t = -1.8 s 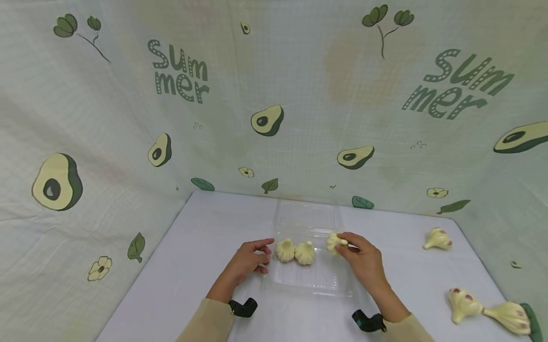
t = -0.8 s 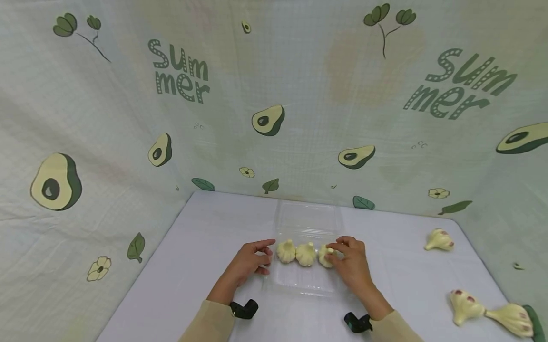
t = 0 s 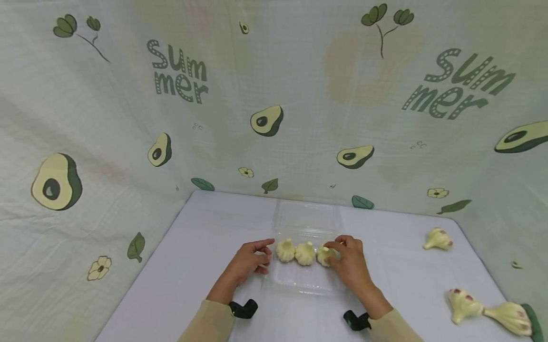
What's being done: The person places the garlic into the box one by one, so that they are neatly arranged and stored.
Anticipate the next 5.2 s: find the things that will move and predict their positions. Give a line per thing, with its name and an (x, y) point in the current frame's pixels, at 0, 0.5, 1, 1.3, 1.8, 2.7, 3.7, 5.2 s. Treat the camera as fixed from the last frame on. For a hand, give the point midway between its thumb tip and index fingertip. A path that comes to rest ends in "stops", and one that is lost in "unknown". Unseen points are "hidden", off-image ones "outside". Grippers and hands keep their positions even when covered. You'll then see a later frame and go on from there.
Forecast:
white garlic bulb with purple spots: (463, 305) (463, 305) (463, 305) (463, 305) (463, 305) (463, 305) (448, 290) (391, 248)
right hand: (329, 257) (329, 255) (331, 251) (337, 249) (365, 249) (487, 293) (455, 287) (393, 247)

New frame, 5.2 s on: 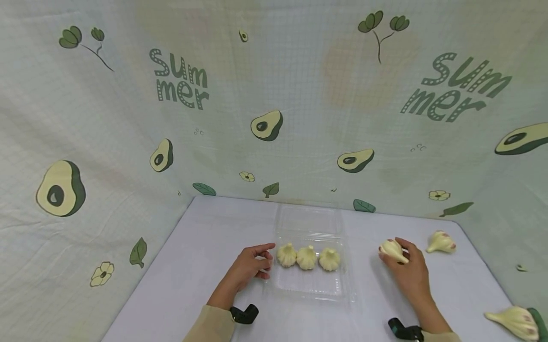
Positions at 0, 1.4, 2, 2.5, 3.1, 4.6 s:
white garlic bulb with purple spots: (392, 251) (352, 245) (331, 249) (313, 259) (291, 274) (283, 278)
right hand: (395, 250) (362, 244) (339, 249) (318, 259) (293, 274) (285, 281)

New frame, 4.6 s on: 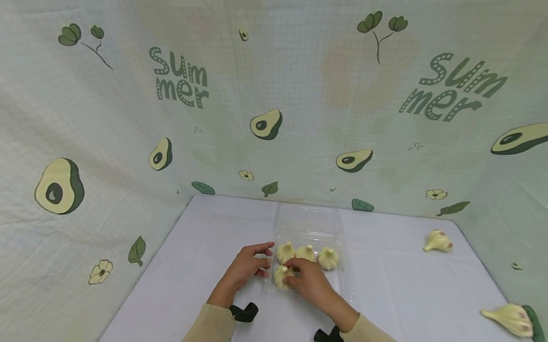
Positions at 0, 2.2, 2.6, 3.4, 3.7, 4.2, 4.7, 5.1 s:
long-stemmed white garlic bulb: (512, 319) hidden (475, 291) (414, 263) (404, 262) (397, 265) (398, 261) (395, 258)

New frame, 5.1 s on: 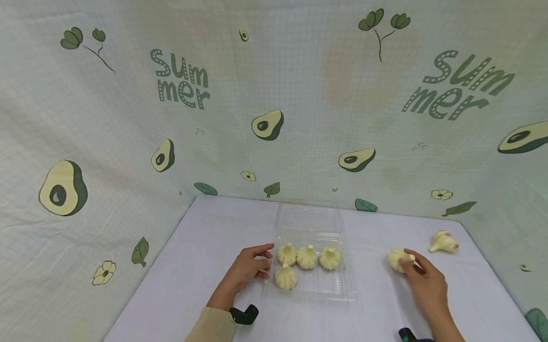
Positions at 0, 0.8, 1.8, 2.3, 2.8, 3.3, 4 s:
long-stemmed white garlic bulb: (398, 260) (378, 253) (342, 260) (325, 267) (314, 277) (308, 281) (308, 280)
right hand: (411, 258) (389, 252) (350, 257) (331, 264) (317, 275) (311, 281) (311, 281)

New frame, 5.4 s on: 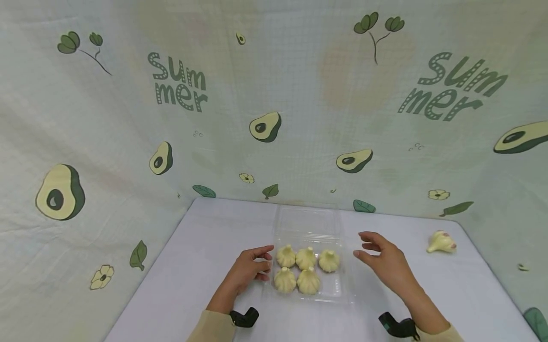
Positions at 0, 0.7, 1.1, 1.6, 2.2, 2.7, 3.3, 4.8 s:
white garlic bulb with purple spots: (442, 242) (442, 242) (442, 242) (442, 242) (442, 242) (438, 241) (430, 240) (393, 233)
right hand: (360, 247) (419, 228) (435, 228) (454, 230) (454, 236) (448, 235) (436, 234) (402, 229)

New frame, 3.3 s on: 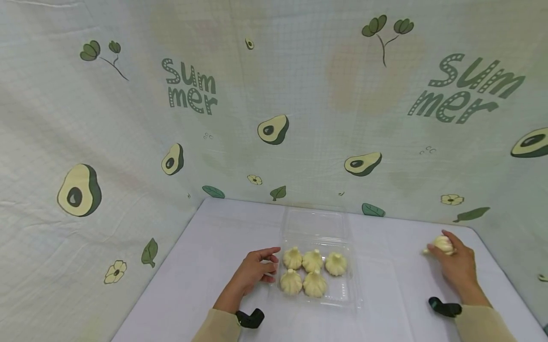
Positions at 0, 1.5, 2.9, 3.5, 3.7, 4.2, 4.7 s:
white garlic bulb with purple spots: (442, 246) (402, 238) (360, 260) (345, 271) (341, 276) (337, 281) (335, 286)
right hand: (448, 240) (412, 234) (365, 257) (349, 270) (346, 273) (342, 279) (339, 287)

